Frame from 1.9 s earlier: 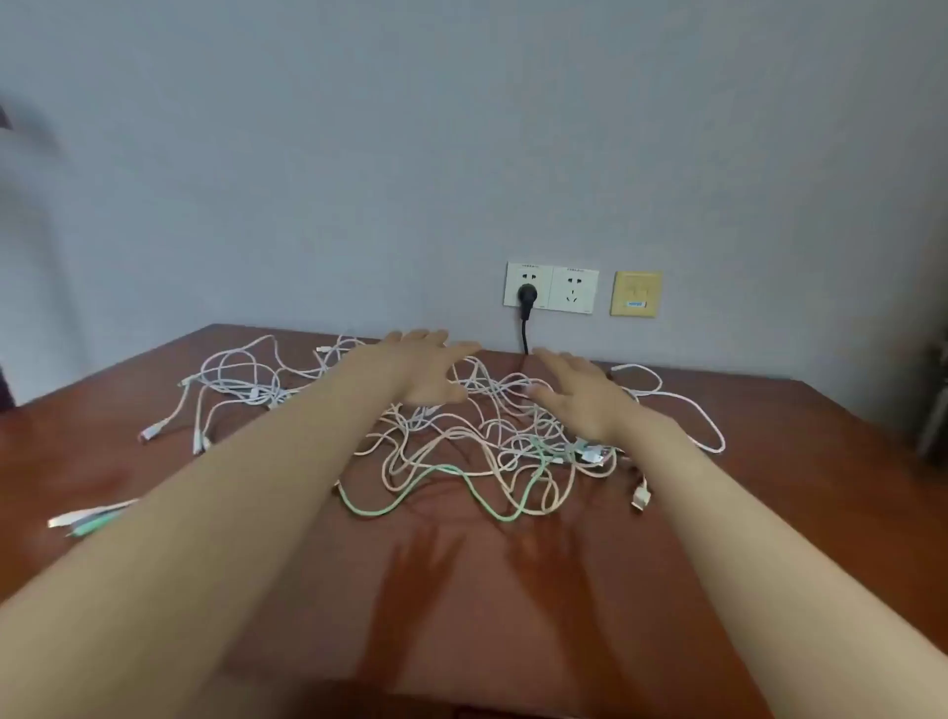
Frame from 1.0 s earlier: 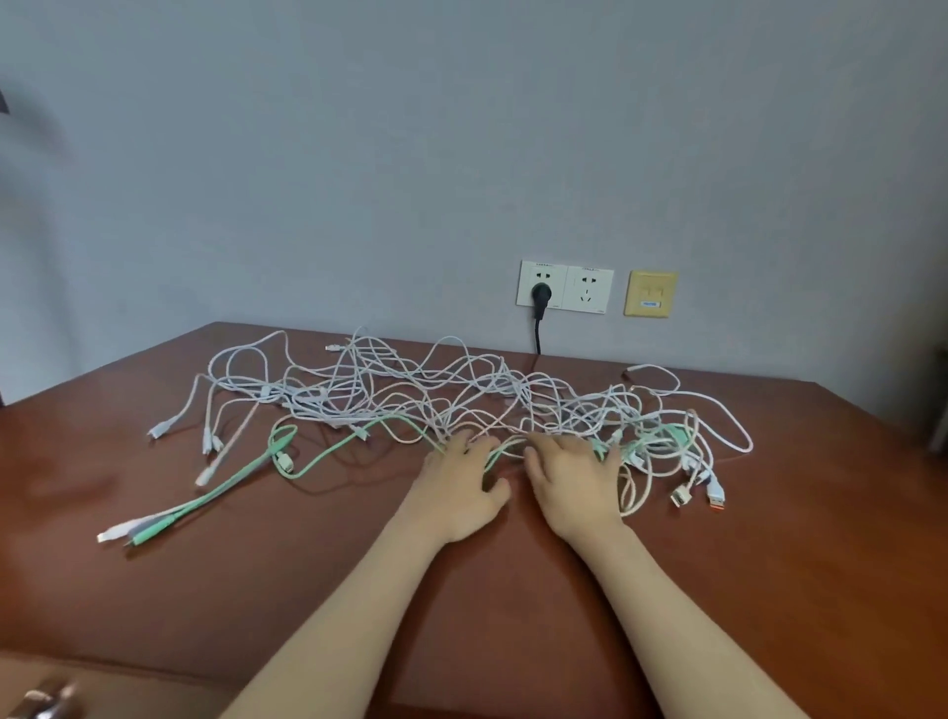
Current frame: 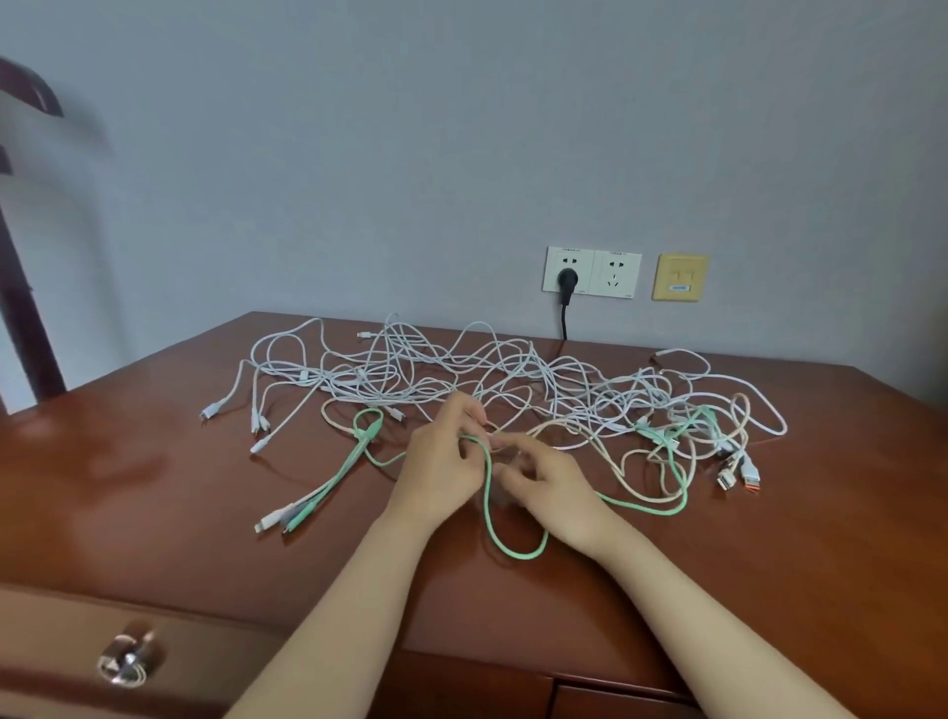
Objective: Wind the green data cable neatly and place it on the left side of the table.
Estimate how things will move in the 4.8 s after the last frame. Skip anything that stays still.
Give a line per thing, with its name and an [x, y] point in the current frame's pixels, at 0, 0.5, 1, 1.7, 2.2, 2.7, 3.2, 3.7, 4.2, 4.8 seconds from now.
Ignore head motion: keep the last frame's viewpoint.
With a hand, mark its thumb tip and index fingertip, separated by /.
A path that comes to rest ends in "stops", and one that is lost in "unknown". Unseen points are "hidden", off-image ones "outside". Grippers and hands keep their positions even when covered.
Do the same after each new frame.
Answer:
green multi-head data cable: [489, 497] [487, 511] [486, 472] [487, 463] [585, 441] [576, 444] [559, 448] [552, 457] [571, 448] [549, 431]
left hand: [467, 445]/[490, 424] [447, 439]/[459, 392] [394, 450]/[363, 425] [472, 411]/[495, 412] [592, 361]/[618, 399] [578, 379]/[595, 410] [547, 377]/[569, 386] [569, 395]/[581, 416] [584, 371]/[596, 426] [567, 365]/[576, 388]
right hand: [494, 462]/[479, 446] [519, 438]/[518, 444] [510, 472]/[496, 461] [489, 460]/[515, 493] [585, 390]/[599, 401] [575, 379]/[574, 400] [572, 408]/[573, 403] [563, 410]/[596, 416] [608, 393]/[596, 400] [611, 378]/[598, 388]

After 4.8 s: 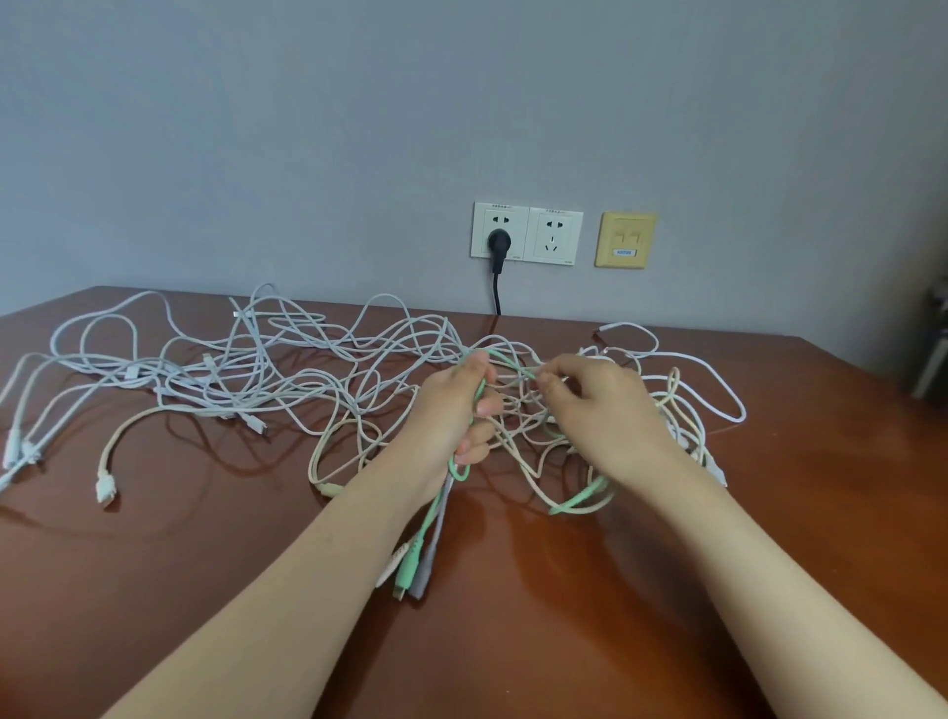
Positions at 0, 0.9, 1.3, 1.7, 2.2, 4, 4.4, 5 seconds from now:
green multi-head data cable: [464, 437] [478, 383] [429, 412] [421, 417] [422, 420] [512, 451] [514, 443] [516, 432]
left hand: [485, 348]/[497, 379] [496, 355]/[483, 372] [410, 323]/[431, 343] [403, 315]/[419, 335] [414, 313]/[430, 339] unknown
right hand: [543, 363]/[527, 377] [497, 400]/[492, 404] [503, 373]/[504, 398] [481, 392]/[506, 408] [531, 369]/[530, 370] [523, 353]/[570, 408] unknown

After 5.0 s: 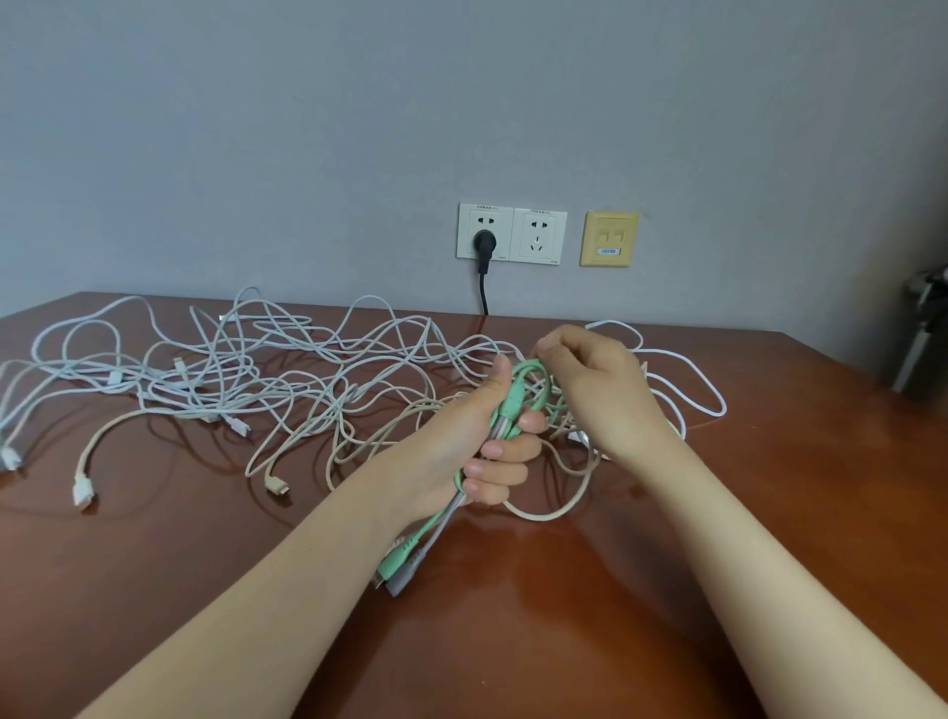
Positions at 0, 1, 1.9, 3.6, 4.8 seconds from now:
green multi-head data cable: [495, 430] [474, 414] [450, 418] [487, 444] [464, 407]
left hand: [507, 348]/[526, 428] [495, 355]/[502, 393] [462, 376]/[480, 394] [559, 406]/[550, 434] [490, 375]/[499, 409]
right hand: [539, 334]/[532, 370] [545, 341]/[539, 370] [494, 399]/[510, 429] [520, 342]/[509, 365] [495, 393]/[516, 431]

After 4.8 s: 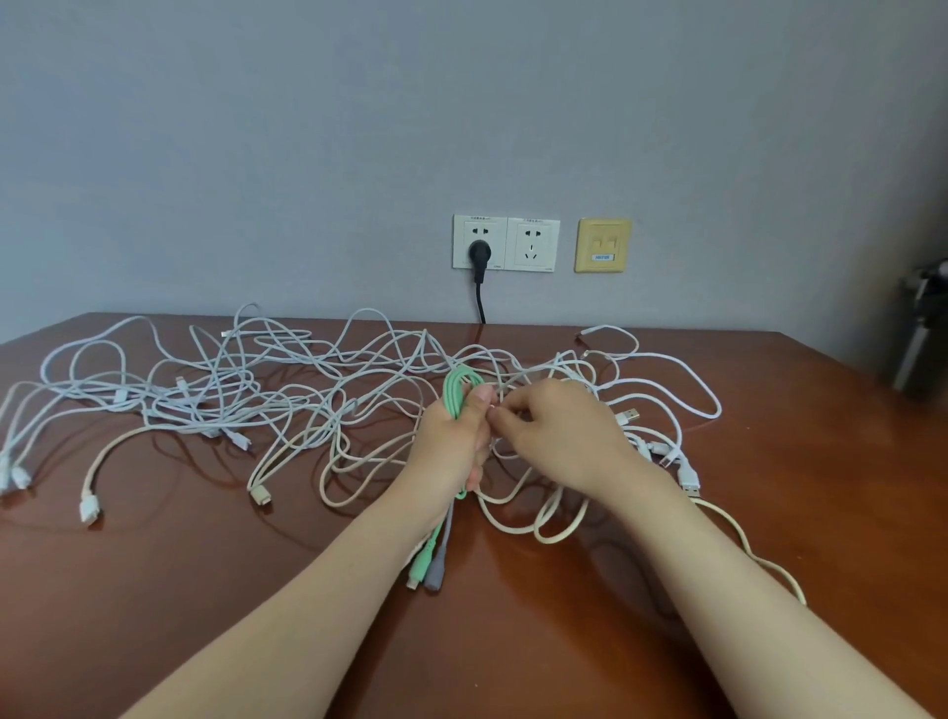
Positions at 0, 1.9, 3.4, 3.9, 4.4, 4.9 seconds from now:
green multi-head data cable: [458, 415] [509, 446] [531, 385] [485, 369] [554, 435] [515, 362]
left hand: [483, 383]/[492, 417] [534, 398]/[551, 445] [523, 395]/[530, 423] [460, 375]/[473, 401] [516, 428]/[539, 417] [488, 371]/[497, 398]
right hand: [487, 401]/[509, 438] [539, 353]/[562, 404] [550, 388]/[535, 389] [492, 394]/[502, 411] [523, 393]/[530, 397] [519, 383]/[526, 417]

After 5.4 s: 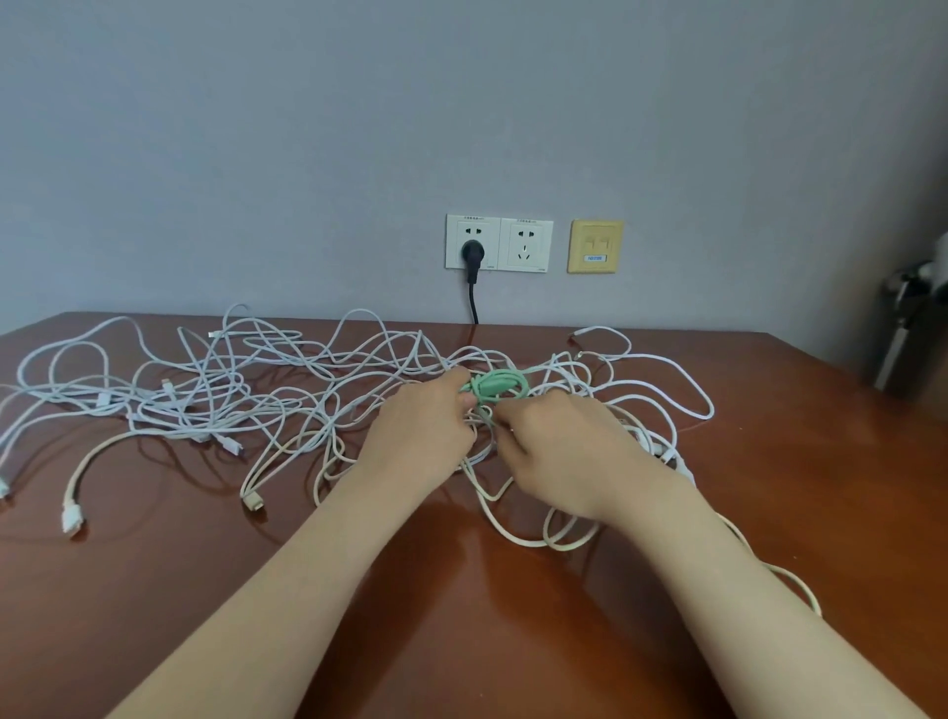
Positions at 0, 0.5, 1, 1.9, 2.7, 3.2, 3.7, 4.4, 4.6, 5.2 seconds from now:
green multi-head data cable: [492, 387] [545, 440] [541, 382] [499, 358] [491, 385] [475, 405] [494, 418] [502, 412] [513, 421] [506, 427]
left hand: [457, 395]/[466, 390] [516, 435]/[532, 408] [520, 393]/[529, 397] [487, 376]/[494, 341] [499, 374]/[518, 342] [481, 401]/[513, 355] [490, 350]/[493, 362] [498, 370]/[498, 369] [501, 369]/[501, 367] [502, 368]/[514, 364]
right hand: [486, 408]/[502, 421] [515, 386]/[521, 407] [538, 393]/[539, 402] [497, 374]/[483, 362] [517, 358]/[498, 348] [490, 366]/[497, 356] [505, 368]/[514, 384] [516, 398]/[518, 408] [508, 376]/[510, 380] [497, 386]/[492, 387]

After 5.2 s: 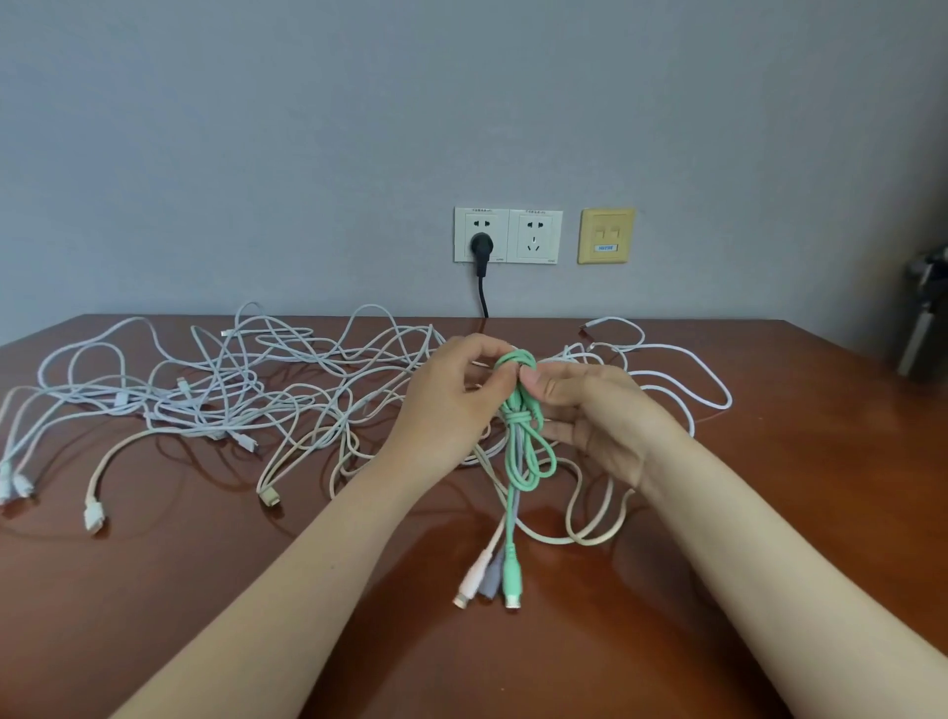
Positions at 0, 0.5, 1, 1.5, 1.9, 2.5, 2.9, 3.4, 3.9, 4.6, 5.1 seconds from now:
green multi-head data cable: [521, 420] [513, 408] [520, 412] [508, 414] [509, 410] [533, 399] [529, 400] [537, 403] [530, 397] [497, 386] [505, 371]
left hand: [516, 360]/[528, 355] [504, 352]/[513, 348] [513, 360]/[523, 348] [517, 349]/[532, 355] [506, 346]/[511, 345] [531, 375]/[532, 341] [517, 373]/[509, 343] [529, 376]/[527, 344] [516, 366]/[514, 337] [473, 372]/[473, 333] [490, 369]/[488, 299]
right hand: [511, 378]/[506, 379] [506, 375]/[493, 363] [517, 375]/[507, 369] [503, 375]/[513, 364] [504, 370]/[489, 361] [529, 348]/[533, 342] [513, 356]/[517, 350] [523, 357]/[536, 366] [512, 354]/[520, 361] [497, 365]/[482, 386] [515, 364]/[508, 359]

